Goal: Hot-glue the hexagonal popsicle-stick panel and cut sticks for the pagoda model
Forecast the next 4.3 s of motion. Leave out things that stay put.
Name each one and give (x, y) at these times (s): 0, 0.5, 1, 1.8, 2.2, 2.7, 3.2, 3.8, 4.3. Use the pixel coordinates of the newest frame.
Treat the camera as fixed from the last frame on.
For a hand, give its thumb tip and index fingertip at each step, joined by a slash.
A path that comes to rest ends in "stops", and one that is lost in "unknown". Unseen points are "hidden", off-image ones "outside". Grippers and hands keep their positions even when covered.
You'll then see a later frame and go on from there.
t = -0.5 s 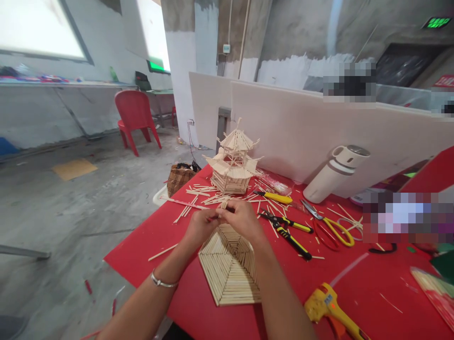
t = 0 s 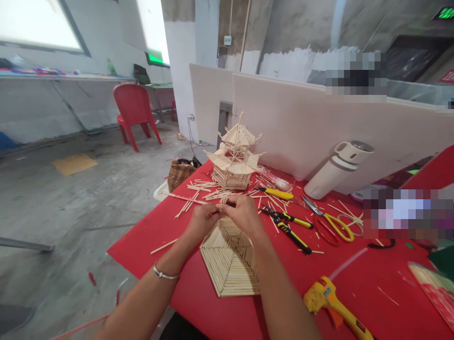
left hand: (223, 214)/(219, 220) (222, 211)/(219, 220) (224, 214)/(223, 217) (222, 213)/(223, 213) (221, 215)/(224, 214) (212, 217)/(220, 212) (220, 216)/(222, 216) stops

